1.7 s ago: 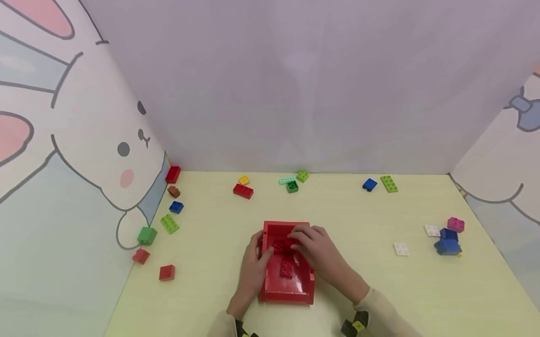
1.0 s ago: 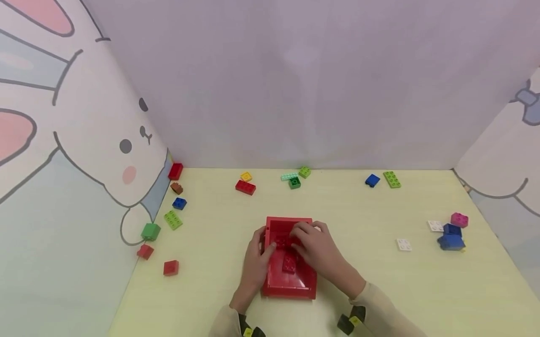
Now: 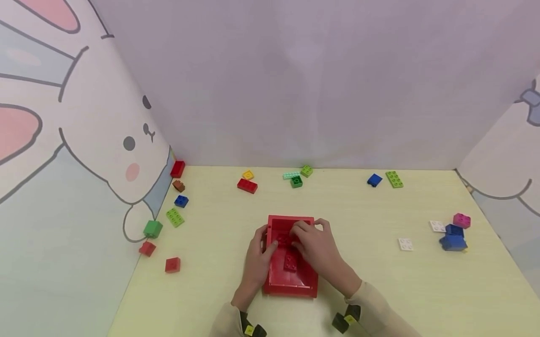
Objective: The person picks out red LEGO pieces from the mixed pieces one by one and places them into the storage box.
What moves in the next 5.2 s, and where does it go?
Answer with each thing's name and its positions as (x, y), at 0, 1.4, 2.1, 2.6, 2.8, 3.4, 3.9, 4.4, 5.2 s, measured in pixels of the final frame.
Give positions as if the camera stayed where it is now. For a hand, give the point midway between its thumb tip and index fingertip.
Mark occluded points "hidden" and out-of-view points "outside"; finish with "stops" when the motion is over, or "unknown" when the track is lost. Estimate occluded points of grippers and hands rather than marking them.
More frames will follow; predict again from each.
right hand: (297, 240) (297, 240) (297, 236) (302, 226) (307, 223) (310, 222) (307, 225) stops

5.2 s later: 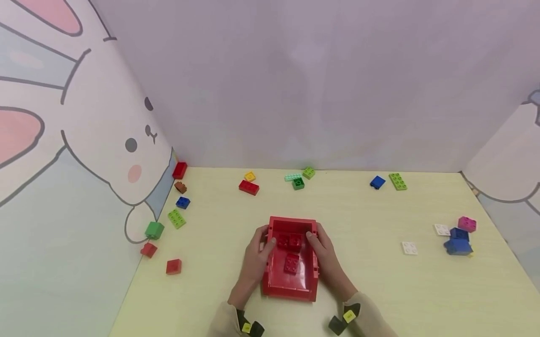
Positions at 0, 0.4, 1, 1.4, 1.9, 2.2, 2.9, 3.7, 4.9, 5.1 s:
left hand: (281, 231) (276, 228) (269, 223) (262, 212) (258, 205) (257, 204) (259, 194) (262, 191) stops

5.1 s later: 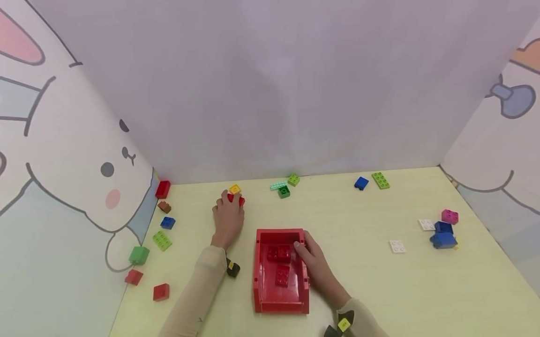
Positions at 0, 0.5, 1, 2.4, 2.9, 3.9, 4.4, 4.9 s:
long red 2x4 LEGO brick: (236, 199) (234, 202) (232, 204) (238, 213) (237, 220) (238, 228) (244, 234) (254, 241)
left hand: (247, 200) (246, 202) (245, 204) (245, 208) (245, 213) (247, 223) (255, 232) (264, 238)

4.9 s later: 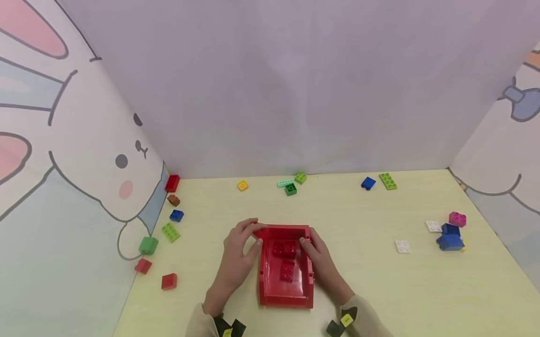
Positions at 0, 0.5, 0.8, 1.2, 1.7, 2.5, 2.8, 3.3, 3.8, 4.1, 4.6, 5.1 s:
long red 2x4 LEGO brick: (262, 235) (270, 245) (274, 251) (276, 256) (277, 261) (282, 267) (284, 268) (290, 274) stops
left hand: (270, 233) (284, 245) (287, 252) (289, 257) (289, 263) (295, 270) (297, 271) (302, 275) stops

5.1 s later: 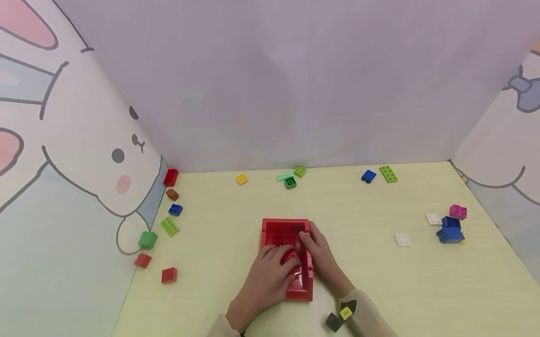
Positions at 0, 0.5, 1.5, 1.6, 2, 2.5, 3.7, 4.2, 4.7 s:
left hand: (303, 269) (303, 269) (303, 272) (303, 272) (303, 273) (302, 272) (302, 268) (296, 262) (285, 253)

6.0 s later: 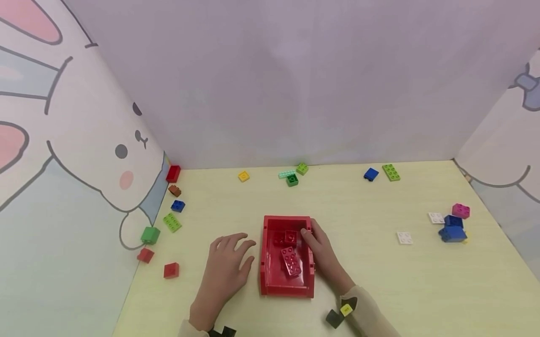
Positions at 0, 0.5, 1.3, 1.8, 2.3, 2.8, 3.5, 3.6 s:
left hand: (260, 250) (253, 252) (233, 253) (221, 253) (214, 254) (201, 255) (196, 258) (196, 258)

